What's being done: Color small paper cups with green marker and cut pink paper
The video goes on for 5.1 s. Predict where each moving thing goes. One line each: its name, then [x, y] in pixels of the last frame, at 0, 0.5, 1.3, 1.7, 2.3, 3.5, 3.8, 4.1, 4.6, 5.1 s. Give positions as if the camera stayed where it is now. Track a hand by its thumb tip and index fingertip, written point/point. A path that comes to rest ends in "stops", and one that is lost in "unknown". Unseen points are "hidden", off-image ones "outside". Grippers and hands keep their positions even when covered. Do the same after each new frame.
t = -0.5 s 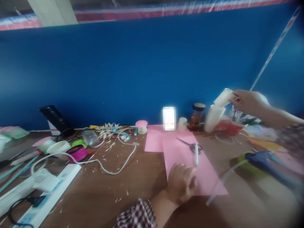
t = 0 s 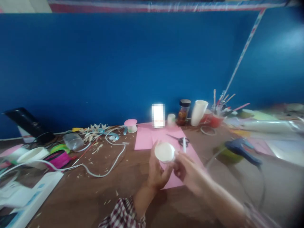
white paper cup: [165, 153] [158, 146] [157, 148] [160, 149] [156, 148] [158, 145] stops
white marker with green end: [184, 145] [184, 144] [185, 135] [189, 146] [189, 150] [187, 152] stops
left hand: [171, 162]/[159, 143] [163, 150]/[158, 144] [151, 147]/[156, 145] [154, 147]/[158, 146] stops
right hand: [175, 152]/[176, 157] [183, 157]/[178, 149] [184, 137]/[183, 134] [185, 144]/[183, 146] [180, 146]/[181, 147] [177, 149]/[176, 147] stops

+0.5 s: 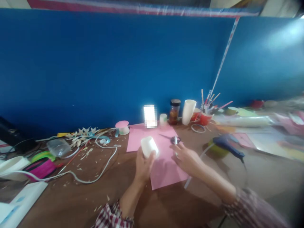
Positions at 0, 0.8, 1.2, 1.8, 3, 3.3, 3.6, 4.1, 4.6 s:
white marker with green end: [176, 143] [176, 134] [180, 144] [180, 149] stops
left hand: [154, 151]/[149, 145] [142, 148]/[148, 146] [145, 148]/[150, 147] [143, 146]/[148, 146] [145, 147]/[152, 146] stops
right hand: [174, 156]/[169, 148] [175, 136]/[173, 133] [174, 143]/[173, 145] [170, 145]/[171, 146] [168, 148]/[166, 146] stops

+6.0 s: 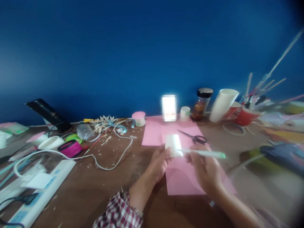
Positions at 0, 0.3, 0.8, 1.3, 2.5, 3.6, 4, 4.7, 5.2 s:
white marker with green end: [203, 153] [200, 157] [206, 159] [207, 154] [203, 153] stops

